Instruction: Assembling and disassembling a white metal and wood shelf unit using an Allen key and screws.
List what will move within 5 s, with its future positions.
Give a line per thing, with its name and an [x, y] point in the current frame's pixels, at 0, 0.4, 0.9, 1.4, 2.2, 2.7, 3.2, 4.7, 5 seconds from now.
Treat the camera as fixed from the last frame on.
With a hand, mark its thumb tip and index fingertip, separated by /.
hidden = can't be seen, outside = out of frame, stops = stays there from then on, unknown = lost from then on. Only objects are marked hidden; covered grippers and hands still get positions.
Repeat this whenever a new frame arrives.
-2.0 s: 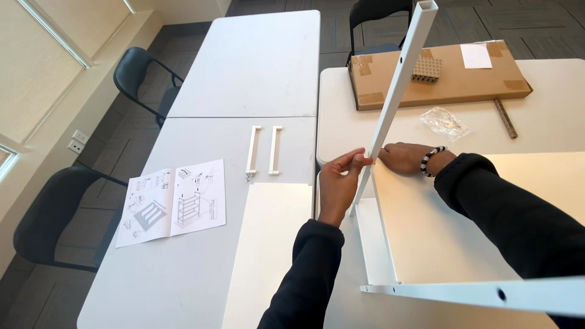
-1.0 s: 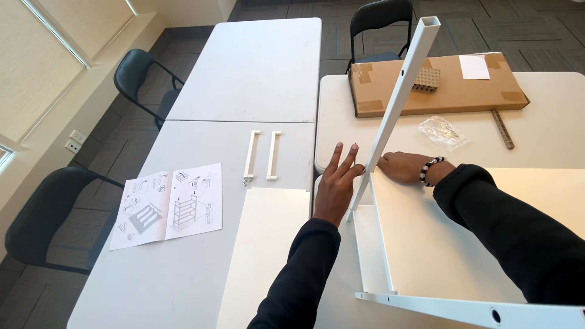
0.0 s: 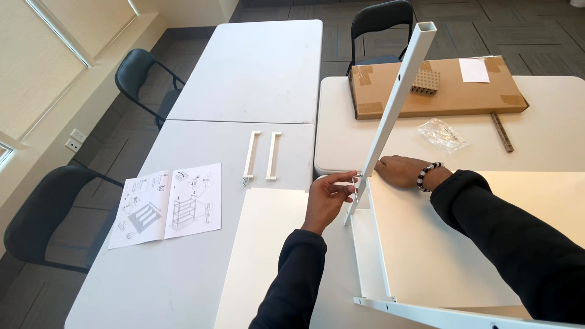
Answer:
metal Allen key: [354, 186] [356, 162] [345, 168] [345, 183] [356, 175] [360, 162] [339, 172] [350, 157] [351, 158]
left hand: [356, 186]/[355, 172] [356, 165]/[360, 168] [350, 160]/[351, 153] [352, 175]/[351, 185] [353, 171]/[362, 176] [357, 162]/[359, 163] [341, 175]/[339, 169] [354, 164]/[350, 157] [354, 164]/[349, 155]

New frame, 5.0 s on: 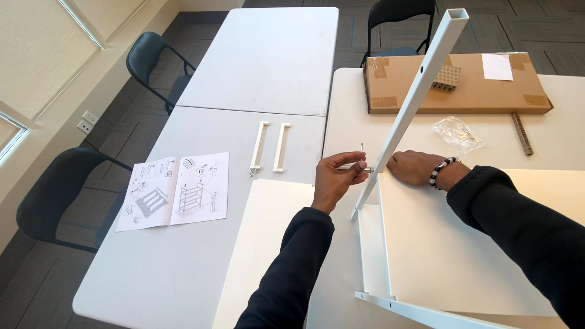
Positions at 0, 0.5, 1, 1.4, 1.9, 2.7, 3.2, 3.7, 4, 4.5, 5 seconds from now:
metal Allen key: [363, 155] [360, 179] [360, 175] [348, 177] [364, 170] [359, 168] [362, 180] [360, 189] [365, 201] [360, 222] [333, 193]
white shelf panel: [484, 239] [485, 237] [485, 240] [484, 239] [485, 238] [484, 237] [486, 241] [492, 237] [498, 241] [481, 221] [480, 233]
small silver screw: [371, 170] [371, 171] [371, 172] [369, 171] [371, 169] [369, 170] [368, 178] [367, 189] [362, 189] [352, 189] [338, 190]
left hand: [366, 161]/[361, 152] [369, 167]/[367, 180] [364, 175]/[365, 175] [350, 166]/[355, 171] [367, 172]/[370, 165] [352, 159]/[352, 178] [360, 168]/[366, 189] [362, 176]/[370, 195] [383, 183]/[391, 196] [357, 193]/[366, 202] [324, 194]/[337, 204]
right hand: [386, 157]/[396, 173] [386, 156]/[396, 170] [388, 158]/[397, 172] [387, 157]/[397, 172] [387, 158]/[397, 172] [388, 156]/[397, 171] [389, 159]/[398, 175] [397, 147]/[404, 164] [418, 137]/[422, 157] [453, 103]/[452, 130] [447, 49]/[451, 112]

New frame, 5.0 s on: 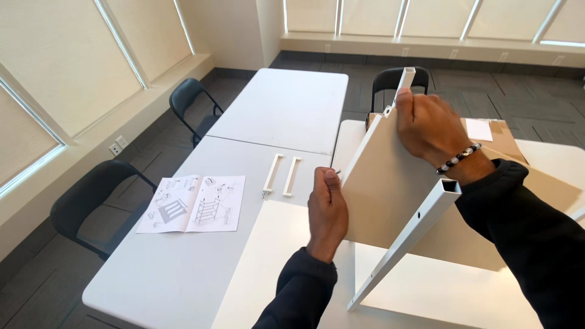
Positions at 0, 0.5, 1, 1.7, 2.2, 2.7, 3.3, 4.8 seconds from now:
metal Allen key: [335, 174] [214, 190] outside [82, 292] [201, 257] [243, 237] [244, 241] [249, 233]
white shelf panel: [430, 201] [302, 185] [28, 272] [122, 278] [228, 268] [270, 255] [272, 263] [271, 262]
small silver screw: [338, 171] [223, 186] outside [157, 239] [201, 242] hidden hidden [251, 216]
left hand: [328, 171]/[337, 184] [202, 192]/[225, 200] outside [64, 265]/[87, 269] [200, 238]/[207, 244] [241, 227]/[244, 230] [247, 236]/[250, 239] [252, 221]/[259, 226]
right hand: [403, 88]/[412, 128] [277, 14]/[304, 53] [59, 71]/[145, 116] [206, 112]/[240, 159] [288, 159]/[303, 189] [287, 210]/[307, 200] [292, 245]/[314, 229] [254, 222]/[252, 217]

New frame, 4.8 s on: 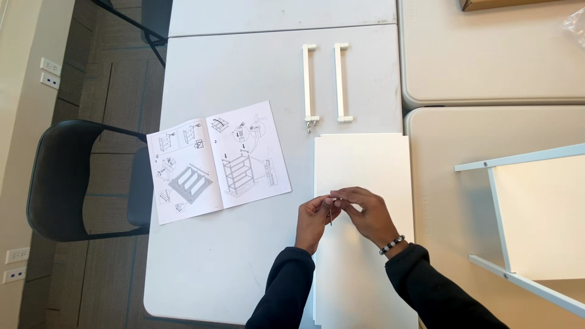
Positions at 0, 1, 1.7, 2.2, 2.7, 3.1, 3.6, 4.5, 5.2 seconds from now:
metal Allen key: [330, 213] [278, 210] [297, 198] [355, 210] [462, 300] outside outside outside outside
small silver screw: [335, 198] [311, 125] [305, 123] hidden hidden hidden hidden hidden hidden
left hand: [330, 196]/[338, 196] [274, 197]/[272, 192] [292, 190]/[294, 189] [343, 219]/[343, 208] [417, 295]/[420, 292] outside outside outside outside
right hand: [338, 203]/[332, 194] [314, 131]/[317, 132] [311, 160]/[311, 160] [355, 224]/[353, 216] [460, 313]/[449, 295] outside outside outside outside

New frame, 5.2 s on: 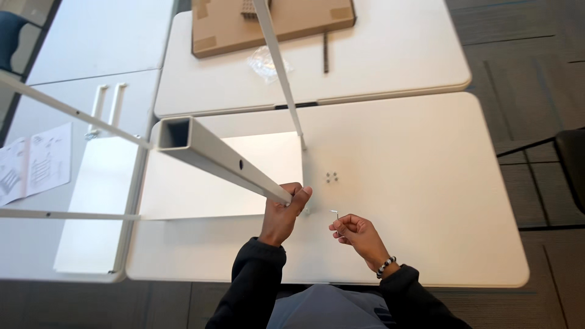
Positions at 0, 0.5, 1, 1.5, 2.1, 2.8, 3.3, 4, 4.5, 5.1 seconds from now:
metal Allen key: [336, 216] [315, 209] [315, 213] [314, 214] [313, 214] [312, 208] [311, 209] [310, 210] [311, 206] [312, 203]
left hand: [309, 186]/[292, 208] [308, 193]/[299, 213] [308, 191]/[301, 213] [308, 194]/[300, 214] [310, 192]/[303, 215] [310, 194]/[305, 214] [314, 189]/[298, 213] [305, 180]/[295, 209] [301, 184]/[293, 213] [288, 185]/[280, 212]
right hand: [335, 222]/[335, 226] [316, 217]/[314, 214] [314, 217]/[312, 216] [312, 217]/[311, 214] [310, 230]/[313, 221] [318, 212]/[312, 207] [316, 195]/[311, 190] [331, 199]/[319, 206] [329, 188]/[309, 201] [324, 185]/[308, 200]

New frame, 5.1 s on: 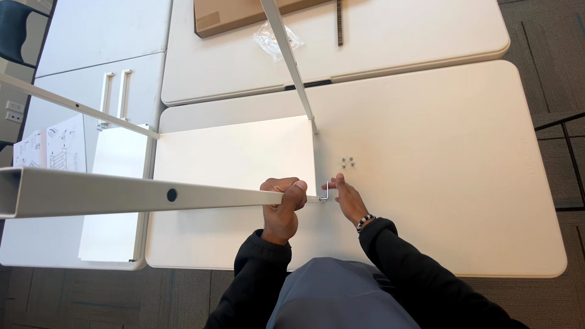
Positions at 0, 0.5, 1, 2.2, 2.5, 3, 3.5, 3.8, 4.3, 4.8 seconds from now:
metal Allen key: [327, 192] [328, 209] [327, 192] [320, 200] [321, 198] [324, 192] [321, 200] [321, 199] [317, 176] [314, 171]
left hand: [301, 179]/[293, 208] [301, 179]/[296, 209] [303, 181]/[297, 212] [301, 188]/[296, 223] [301, 190]/[297, 225] [302, 191]/[296, 225] [300, 193]/[295, 227] [300, 192]/[296, 226] [297, 191]/[294, 225] [294, 182]/[292, 216]
right hand: [340, 173]/[323, 188] [352, 185]/[334, 192] [353, 167]/[328, 179] [348, 183]/[339, 187] [352, 175]/[332, 177] [350, 172]/[335, 173] [348, 186]/[338, 187] [354, 178]/[326, 184] [348, 181]/[320, 194] [325, 189]/[315, 178]

